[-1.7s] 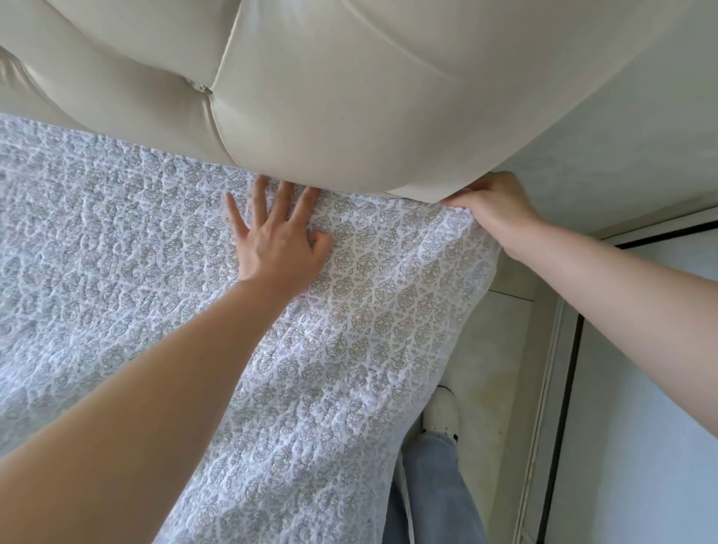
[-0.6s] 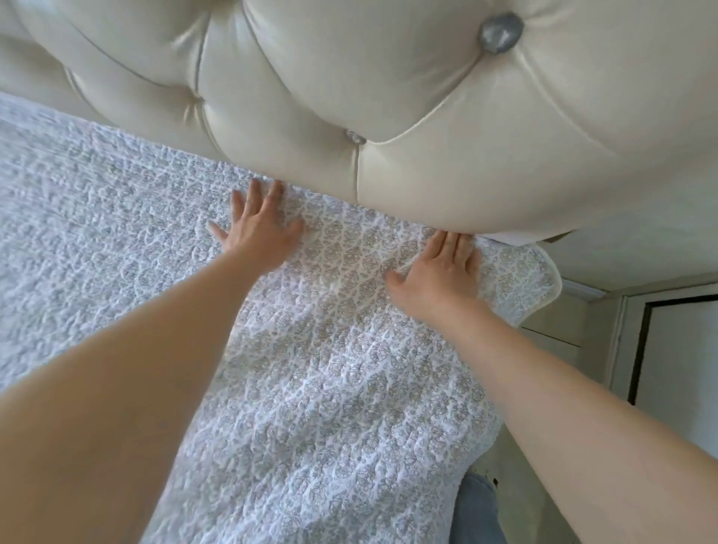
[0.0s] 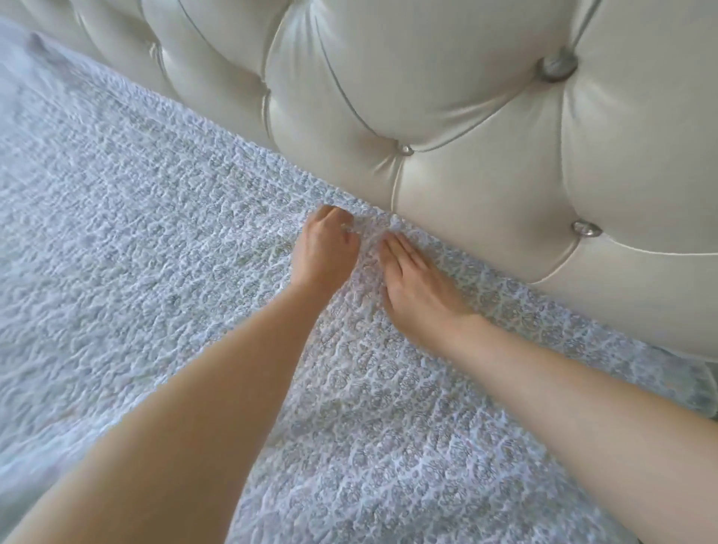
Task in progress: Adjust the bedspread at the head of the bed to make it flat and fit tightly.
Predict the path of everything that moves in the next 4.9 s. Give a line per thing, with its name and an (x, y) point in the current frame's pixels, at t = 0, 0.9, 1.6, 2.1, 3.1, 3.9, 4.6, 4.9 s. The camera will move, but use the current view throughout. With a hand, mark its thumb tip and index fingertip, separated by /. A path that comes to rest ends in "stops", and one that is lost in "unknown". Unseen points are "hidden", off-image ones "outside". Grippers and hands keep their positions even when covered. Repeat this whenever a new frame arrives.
white quilted bedspread: (314, 353) (254, 284) (273, 316) (260, 394) outside outside outside outside
left hand: (349, 226)/(350, 206) (253, 173)/(227, 154) (274, 183)/(253, 156) (331, 466)/(286, 435) outside outside outside outside
right hand: (390, 274)/(386, 229) (359, 246)/(354, 212) (323, 221)/(310, 193) (270, 327)/(242, 296) (231, 489)/(193, 452) outside/(263, 492) outside outside

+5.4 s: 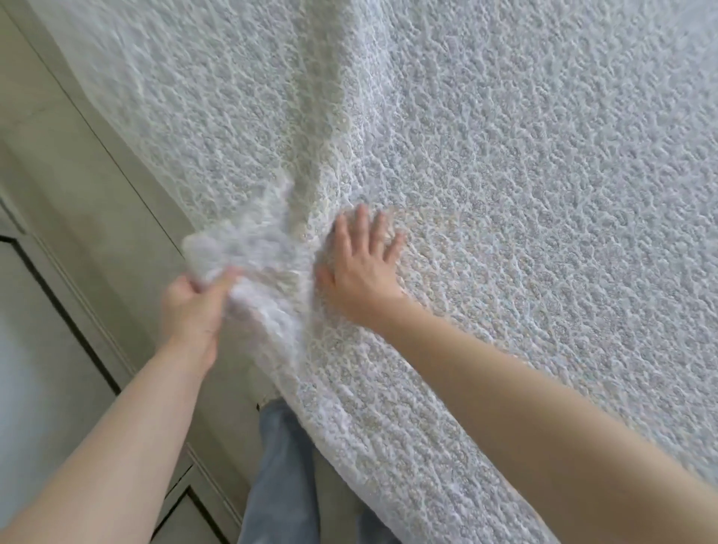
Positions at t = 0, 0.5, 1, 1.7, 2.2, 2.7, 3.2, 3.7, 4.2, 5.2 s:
white quilted bedspread: (432, 224) (370, 140) (349, 97) (311, 66) (286, 11) outside outside outside outside outside
left hand: (241, 268)/(227, 277) (187, 177)/(217, 203) (155, 193)/(145, 186) (115, 80)/(149, 121) (74, 47)/(99, 72) outside/(50, 21) outside outside outside outside
right hand: (321, 255)/(344, 212) (321, 206)/(374, 175) (383, 131)/(436, 127) (383, 80)/(412, 66) (323, 35)/(369, 27) (133, 16)/outside outside outside outside outside

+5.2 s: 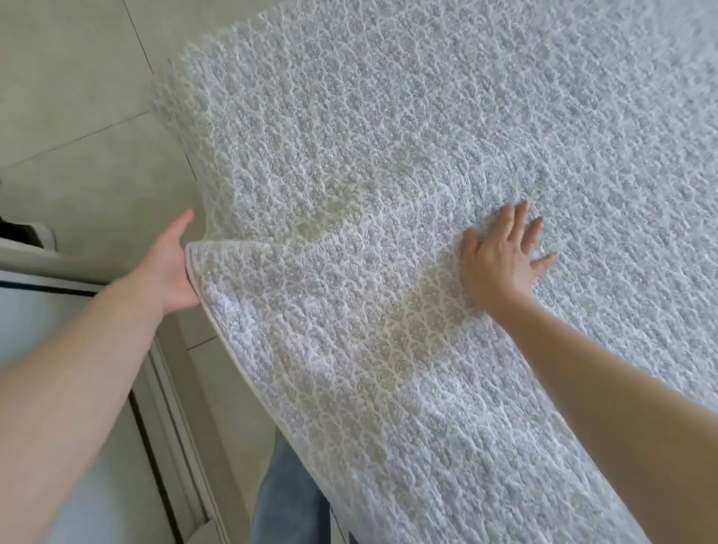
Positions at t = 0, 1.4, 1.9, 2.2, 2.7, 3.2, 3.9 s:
white quilted bedspread: (460, 247) (375, 145) (331, 109) (338, 116) (364, 100) (435, 159) (607, 326)
left hand: (199, 207)/(244, 245) (182, 82)/(201, 104) (136, 50)/(143, 58) (155, 91)/(158, 91) (178, 124)/(179, 133) (277, 159)/(284, 126) (300, 396)/(325, 341)
right hand: (474, 228)/(511, 205) (333, 64)/(318, 10) outside (276, 15)/outside (335, 56)/(367, 36) (430, 192)/(466, 174) (386, 488)/(394, 421)

